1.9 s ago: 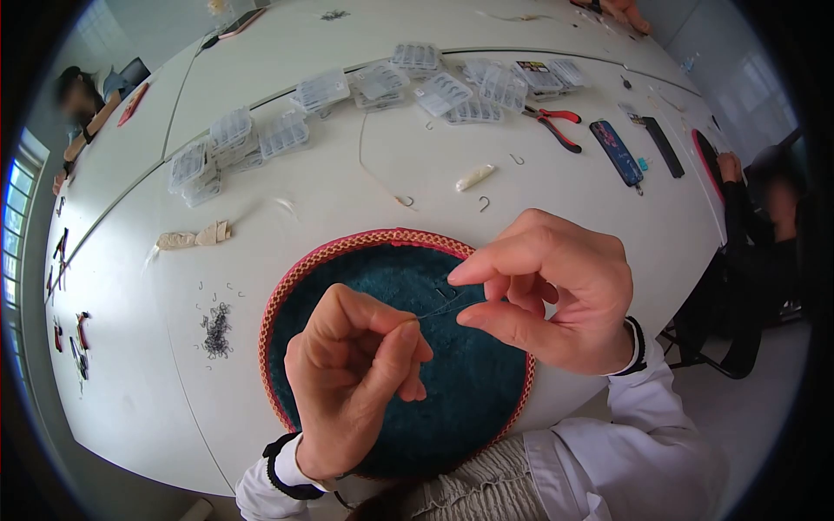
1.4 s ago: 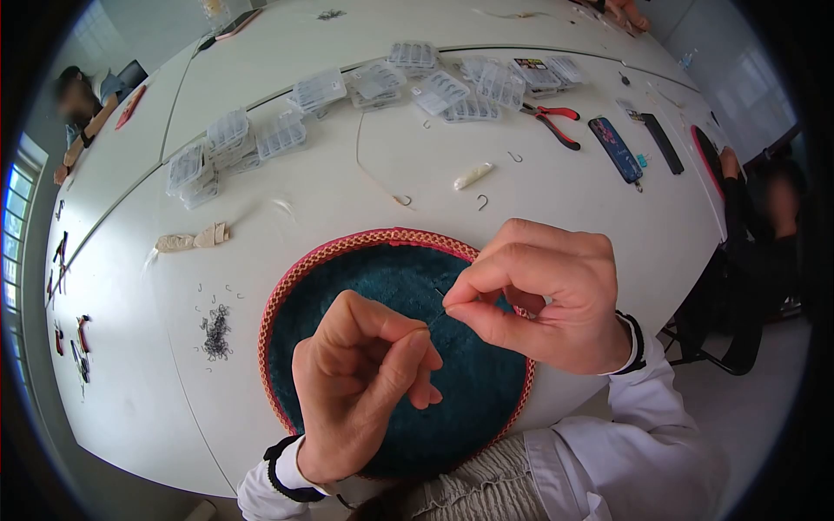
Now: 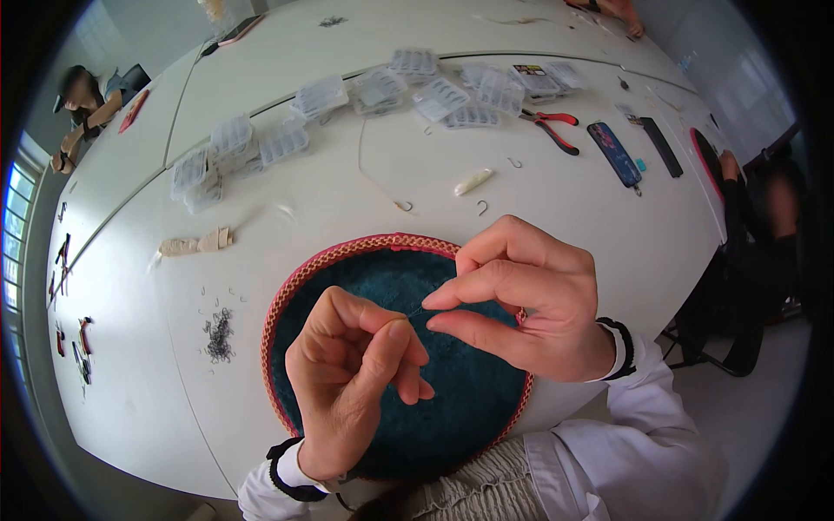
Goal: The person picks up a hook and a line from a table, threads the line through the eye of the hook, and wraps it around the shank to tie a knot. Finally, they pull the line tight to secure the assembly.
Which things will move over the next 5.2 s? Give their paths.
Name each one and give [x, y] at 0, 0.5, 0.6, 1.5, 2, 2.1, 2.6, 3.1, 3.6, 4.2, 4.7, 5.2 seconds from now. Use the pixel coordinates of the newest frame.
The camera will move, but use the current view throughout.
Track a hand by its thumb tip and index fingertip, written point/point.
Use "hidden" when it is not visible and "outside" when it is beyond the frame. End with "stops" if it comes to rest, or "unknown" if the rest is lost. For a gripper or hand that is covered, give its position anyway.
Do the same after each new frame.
small fishing hook: [407, 318] [412, 322] [419, 327] [446, 343] [435, 341] [430, 338] [396, 310] [421, 326] [432, 333] hidden hidden [353, 293]
thin clear fishing line: [418, 311] [423, 320] [427, 323] [443, 338] [438, 342] [434, 343] [415, 299] [426, 320] [435, 325] [392, 295] [361, 273] [370, 290]
left hand: [394, 320]/[383, 331] [405, 332]/[394, 337] [412, 339]/[400, 342] [429, 358]/[427, 353] [421, 353]/[414, 348] [416, 347]/[408, 344] [382, 314]/[374, 323] [404, 334]/[395, 335] [420, 340]/[410, 341] [395, 326]/[382, 332] [342, 294]/[338, 300] [341, 290]/[344, 310]
right hand: [446, 320]/[448, 298] [470, 337]/[445, 321] [474, 339]/[449, 320] [448, 329]/[460, 320] [446, 354]/[447, 343] [446, 355]/[448, 346] [431, 360]/[435, 343] [448, 325]/[443, 305] [458, 315]/[459, 309] [479, 281]/[466, 248] [415, 329]/[400, 263] [386, 361]/[360, 307]

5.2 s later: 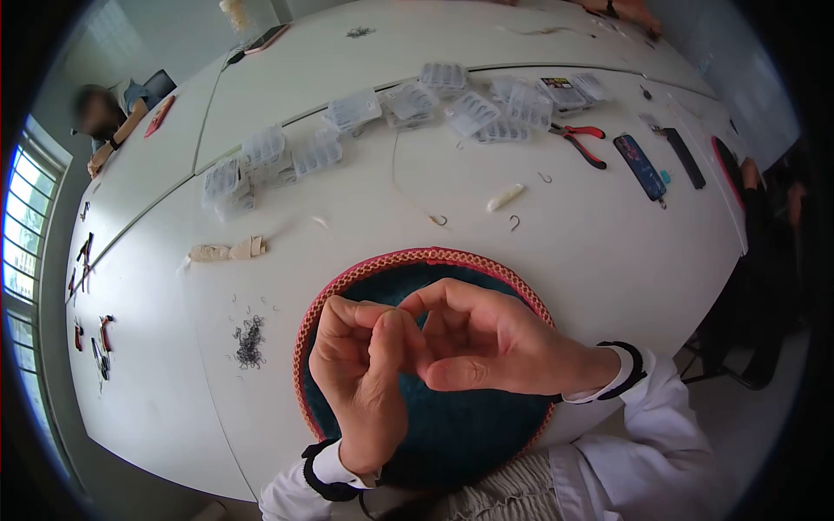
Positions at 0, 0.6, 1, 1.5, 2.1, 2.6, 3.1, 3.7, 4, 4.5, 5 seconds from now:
small fishing hook: [397, 309] [403, 322] [412, 336] [433, 334] [461, 356] [467, 360] [448, 351] [438, 347] [439, 350] [447, 360] [464, 365]
thin clear fishing line: [413, 306] [425, 328] [433, 321] [443, 332] [459, 351] [459, 352] [451, 350] [446, 348] [445, 348] [450, 360] [459, 360]
left hand: [386, 306]/[388, 325] [393, 331]/[384, 334] [407, 348]/[395, 348] [425, 347]/[411, 339] [455, 362]/[437, 362] [457, 367]/[441, 367] [441, 360]/[425, 363] [422, 355]/[417, 351] [418, 356]/[415, 356] [421, 362]/[426, 365] [440, 373]/[445, 374]
right hand: [428, 374]/[402, 321] [443, 343]/[448, 330] [457, 348]/[451, 333] [468, 348]/[458, 335] [483, 345]/[476, 323] [472, 345]/[472, 336] [471, 353]/[468, 351] [469, 354]/[461, 352] [473, 354]/[460, 347] [503, 379]/[469, 360] [474, 357]/[483, 344]

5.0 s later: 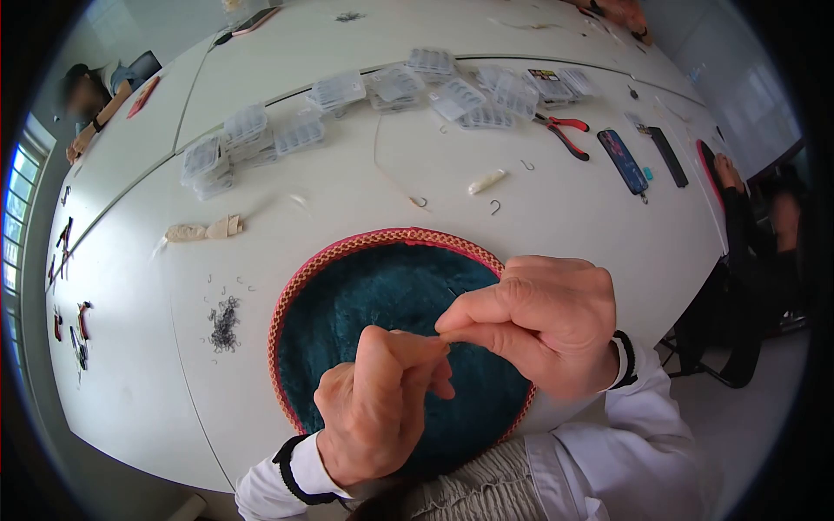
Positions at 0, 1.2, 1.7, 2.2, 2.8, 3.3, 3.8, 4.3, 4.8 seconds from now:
small fishing hook: [447, 343] [422, 334] [424, 329] [421, 333] [428, 339] [443, 347] [446, 351] [442, 353] [424, 347]
thin clear fishing line: [442, 336] [434, 321] [429, 328] [427, 327] [432, 338] [439, 341] [441, 346] [438, 350] [428, 348]
left hand: [421, 351]/[428, 351] [398, 337]/[398, 339] [407, 333]/[394, 338] [402, 338]/[395, 341] [405, 346]/[405, 347] [421, 354]/[422, 356] [425, 355]/[421, 359] [423, 357]/[415, 363] [401, 351]/[396, 354]
right hand: [458, 333]/[468, 317] [454, 345]/[446, 336] [462, 332]/[442, 321] [464, 334]/[446, 323] [471, 345]/[451, 329] [466, 337]/[460, 324] [449, 332]/[460, 327] [448, 341]/[451, 338] [445, 352]/[441, 343]

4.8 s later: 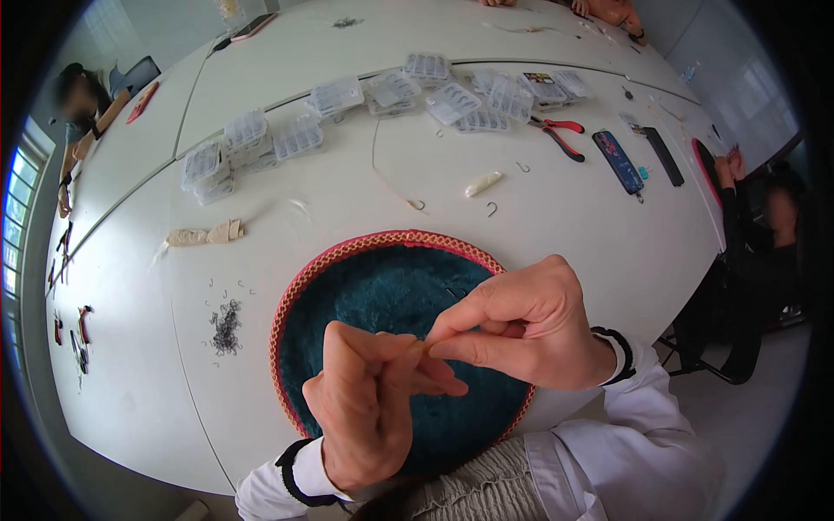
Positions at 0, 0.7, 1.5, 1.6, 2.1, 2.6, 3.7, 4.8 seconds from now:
small fishing hook: [424, 343] [428, 344] [431, 341] [427, 339] [416, 337] [420, 341] [451, 351] [418, 343]
thin clear fishing line: [427, 344] [432, 339] [428, 336] [429, 336] [420, 334] [425, 339] [447, 346] [422, 341]
left hand: [401, 347]/[396, 350] [405, 351]/[409, 352] [408, 347]/[407, 349] [404, 342]/[401, 347] [400, 344]/[400, 344] [399, 349]/[403, 352] [425, 361]/[426, 361] [401, 344]/[395, 349]
right hand: [444, 347]/[440, 339] [480, 358]/[453, 335] [441, 334]/[438, 326] [438, 338]/[433, 330] [468, 348]/[445, 338] [486, 356]/[441, 334] [456, 330]/[456, 325] [432, 347]/[433, 345]

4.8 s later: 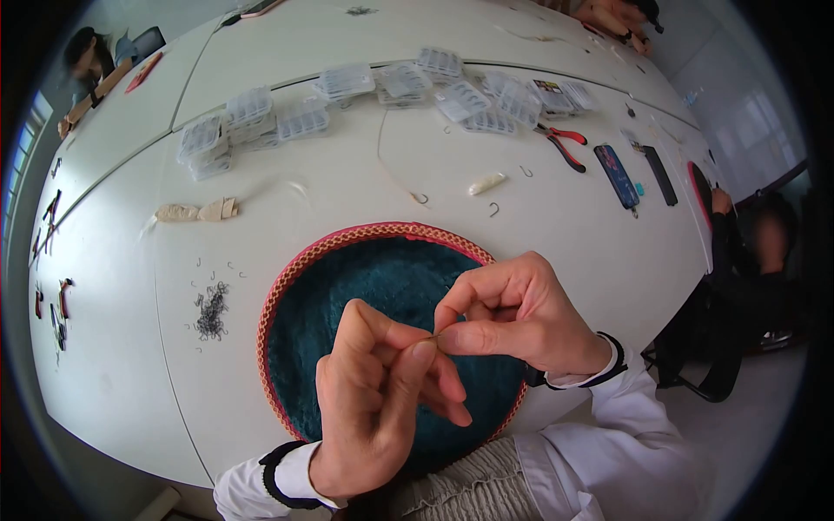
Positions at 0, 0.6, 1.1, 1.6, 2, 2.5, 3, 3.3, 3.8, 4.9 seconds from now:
small fishing hook: [434, 337] [429, 337] [444, 345] [450, 348] [441, 343] [415, 329] [434, 338] [442, 344] [442, 346] [425, 339]
left hand: [417, 338]/[409, 343] [405, 343]/[403, 341] [421, 353]/[419, 354] [427, 354]/[424, 354] [424, 343]/[417, 350] [400, 328]/[399, 338] [420, 344]/[413, 349] [424, 351]/[418, 349] [428, 349]/[418, 353] [407, 347]/[403, 349]
right hand: [446, 342]/[444, 341] [471, 358]/[457, 346] [459, 340]/[465, 326] [456, 325]/[462, 316] [453, 321]/[455, 316] [457, 342]/[443, 328] [483, 351]/[453, 330] [477, 332]/[461, 317] [457, 321]/[462, 311] [474, 361]/[443, 341]

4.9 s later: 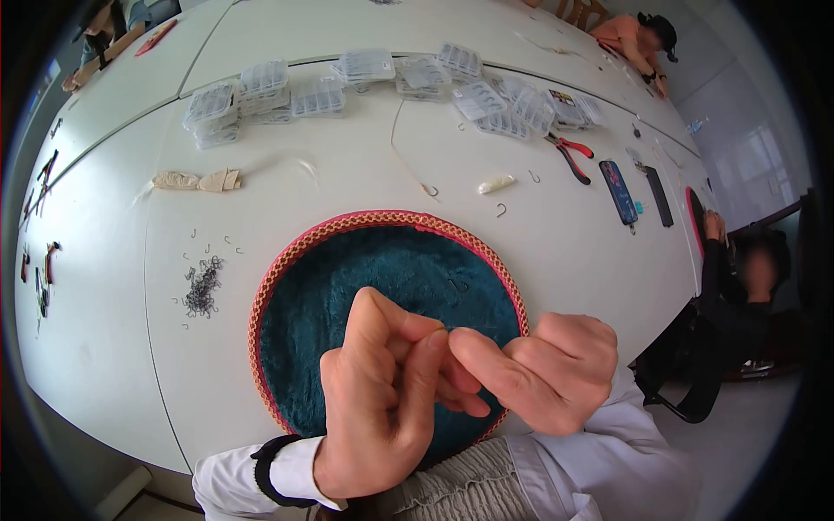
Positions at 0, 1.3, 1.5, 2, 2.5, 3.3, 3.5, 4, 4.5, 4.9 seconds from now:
small fishing hook: [446, 328] [460, 336] [454, 334] [441, 322] [413, 292] [456, 326] [459, 326] [465, 329] [449, 322] [428, 303]
thin clear fishing line: [450, 330] [458, 331] [459, 335] [446, 332] [438, 293] [461, 331] [463, 327] [470, 327] [453, 322] [453, 301]
left hand: [427, 336]/[423, 338] [444, 336]/[442, 342] [436, 330]/[433, 338] [427, 323]/[423, 329] [402, 287]/[405, 298] [439, 324]/[428, 328] [446, 328]/[436, 328] [458, 329]/[451, 331] [435, 319]/[430, 331] [422, 303]/[416, 314]
right hand: [489, 355]/[468, 331] [473, 326]/[470, 320] [472, 331]/[468, 324] [490, 351]/[474, 330] [462, 399]/[441, 385] [481, 342]/[488, 316] [481, 330]/[498, 321] [481, 323]/[497, 316] [470, 320]/[482, 315] [505, 287]/[507, 280]

